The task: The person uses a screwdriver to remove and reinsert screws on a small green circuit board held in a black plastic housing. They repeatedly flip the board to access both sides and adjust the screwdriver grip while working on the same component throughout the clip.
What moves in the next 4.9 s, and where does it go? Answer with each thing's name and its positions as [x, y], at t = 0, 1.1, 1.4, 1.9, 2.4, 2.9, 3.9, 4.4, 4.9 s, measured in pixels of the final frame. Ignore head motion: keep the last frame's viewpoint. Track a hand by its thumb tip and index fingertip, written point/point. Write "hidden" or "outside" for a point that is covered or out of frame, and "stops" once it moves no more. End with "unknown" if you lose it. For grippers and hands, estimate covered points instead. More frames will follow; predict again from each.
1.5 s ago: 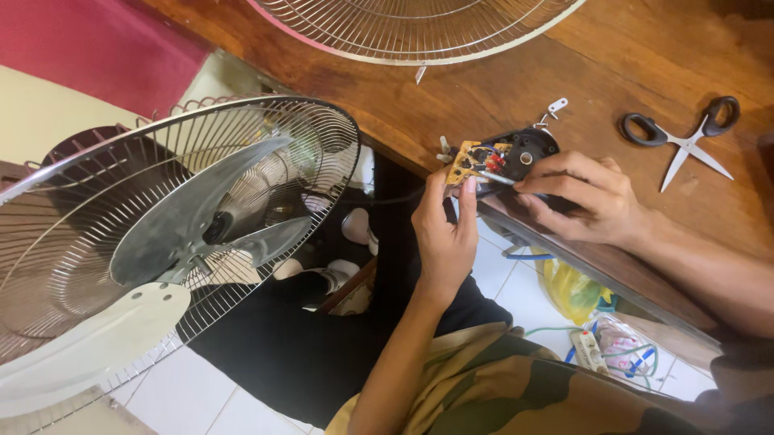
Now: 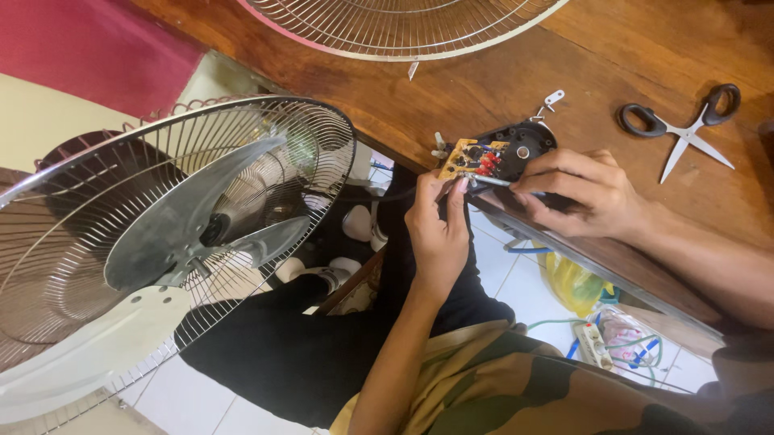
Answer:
small green and tan circuit board: [474, 161] [469, 163] [469, 165] [468, 166] [468, 166] [467, 166] [455, 164] [458, 169] [460, 170]
black-handled screwdriver: [515, 186] [525, 174] [523, 175] [521, 178] [521, 183] [524, 180] [518, 178] [520, 184] [520, 186]
left hand: [462, 182]/[457, 176] [472, 183]/[460, 174] [472, 184]/[460, 174] [471, 185]/[457, 172] [473, 186]/[458, 173] [472, 184]/[459, 171] [464, 176]/[455, 158] stops
right hand: [523, 195]/[523, 188] [527, 186]/[531, 175] [526, 188]/[528, 177] [526, 190]/[527, 180] [526, 193]/[528, 185] [527, 190]/[529, 178] [519, 188]/[518, 178] stops

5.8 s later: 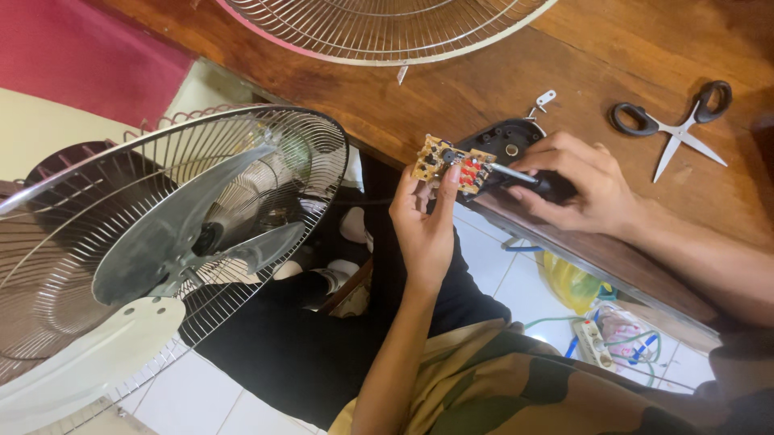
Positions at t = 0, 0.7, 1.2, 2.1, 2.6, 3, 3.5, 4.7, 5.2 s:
small green and tan circuit board: [455, 166] [456, 170] [464, 174] [471, 184] [475, 183] [473, 186] [480, 185] [481, 184] [482, 176]
black-handled screwdriver: [532, 180] [549, 173] [546, 173] [527, 184] [526, 188] [538, 187] [549, 175] [555, 185] [560, 177]
left hand: [454, 172]/[451, 162] [452, 177]/[450, 174] [459, 183]/[458, 165] [474, 194]/[472, 170] [476, 195]/[472, 172] [476, 194]/[473, 177] [474, 195]/[469, 173] [462, 189]/[461, 173] [476, 198]/[455, 165]
right hand: [518, 193]/[522, 168] [528, 172]/[538, 155] [525, 177]/[531, 161] [514, 189]/[514, 171] [513, 191]/[509, 177] [518, 193]/[517, 177] [513, 198]/[512, 164] [515, 213]/[515, 174] [519, 193]/[522, 166]

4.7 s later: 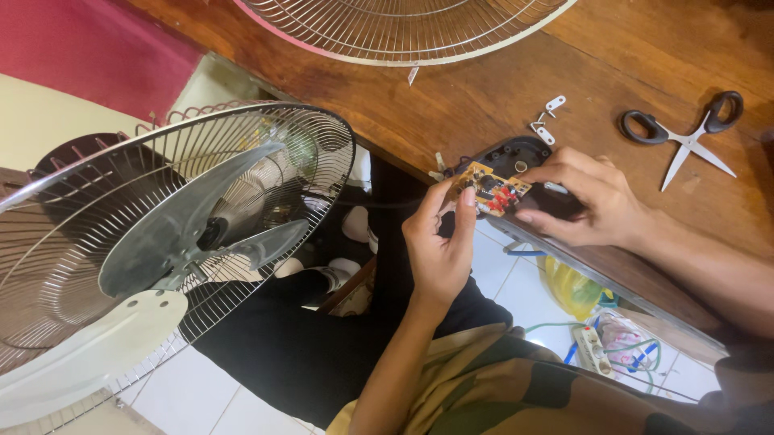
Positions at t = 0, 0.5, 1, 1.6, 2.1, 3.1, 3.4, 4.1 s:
black-handled screwdriver: [565, 191] [570, 183] [572, 181] [570, 181] [565, 179] [565, 174] stops
left hand: [472, 193]/[471, 176] [486, 202]/[465, 169] [505, 201]/[453, 156] [501, 200]/[458, 157] [503, 199]/[472, 157] [504, 197]/[477, 164] [503, 196]/[476, 164] [504, 192]/[462, 153]
right hand: [524, 218]/[525, 179] [529, 199]/[532, 172] [527, 202]/[529, 174] [526, 198]/[525, 174] [525, 200]/[529, 168] [527, 193]/[524, 170] stops

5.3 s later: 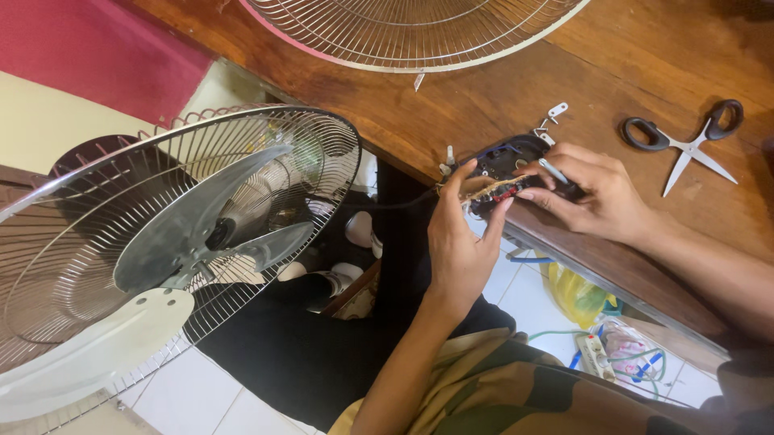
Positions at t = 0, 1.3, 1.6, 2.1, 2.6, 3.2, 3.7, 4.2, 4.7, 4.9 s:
left hand: [507, 201]/[471, 164] [510, 200]/[483, 175] [513, 202]/[478, 167] [510, 199]/[475, 171] [514, 204]/[474, 166] [507, 200]/[474, 166] [513, 201]/[477, 165] [515, 208]/[472, 166] [497, 203]/[472, 171] [481, 203]/[471, 187]

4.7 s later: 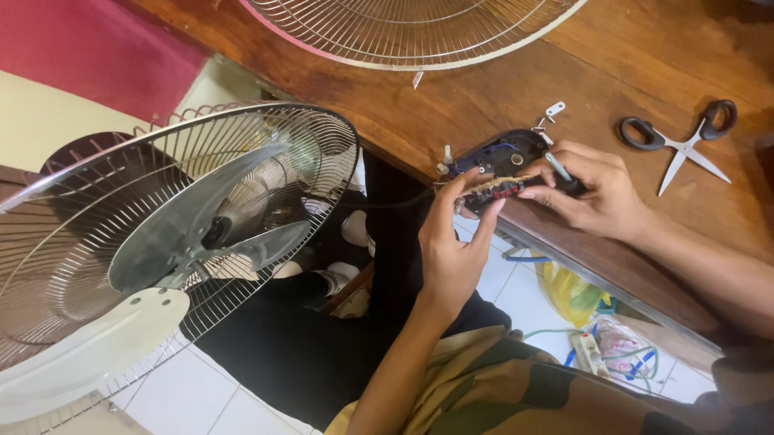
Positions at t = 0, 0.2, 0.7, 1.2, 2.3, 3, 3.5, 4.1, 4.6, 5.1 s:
left hand: [499, 200]/[475, 167] [483, 200]/[473, 183] [473, 205]/[471, 195] [477, 208]/[476, 197] [477, 209]/[473, 198] stops
right hand: [528, 195]/[528, 178] [528, 196]/[527, 172] [526, 200]/[549, 188] [532, 190]/[552, 181] [534, 195]/[539, 178] [538, 196]/[543, 181] [536, 202]/[542, 185] [540, 203]/[539, 188] [533, 204]/[531, 183] [537, 203]/[530, 184]

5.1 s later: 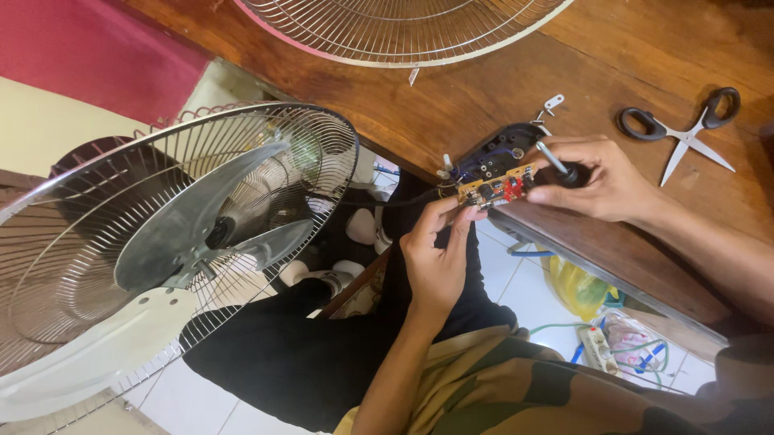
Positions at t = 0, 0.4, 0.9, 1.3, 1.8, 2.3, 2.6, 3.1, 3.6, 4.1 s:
small green and tan circuit board: [497, 188] [498, 191] [497, 188] [495, 188] [496, 187] [497, 190] [496, 189] [497, 191] [480, 183] [504, 191]
black-handled screwdriver: [562, 169] [564, 170] [563, 165] [562, 170] [560, 168] [562, 171] [562, 170] [561, 170] [570, 174] [581, 156]
left hand: [471, 209]/[468, 197] [472, 209]/[469, 197] [472, 210]/[469, 199] [470, 208]/[465, 199] [470, 210]/[465, 200] [471, 209]/[466, 199] [470, 210]/[467, 199] [472, 211]/[467, 201] [458, 210]/[455, 202] [488, 219]/[487, 210]
right hand: [535, 198]/[528, 179] [533, 199]/[528, 183] [534, 193]/[528, 181] [539, 205]/[528, 179] [532, 193]/[524, 180] [533, 202]/[532, 182] [534, 201]/[528, 186] [536, 190]/[530, 186] [554, 181]/[534, 172] [566, 155]/[546, 157]

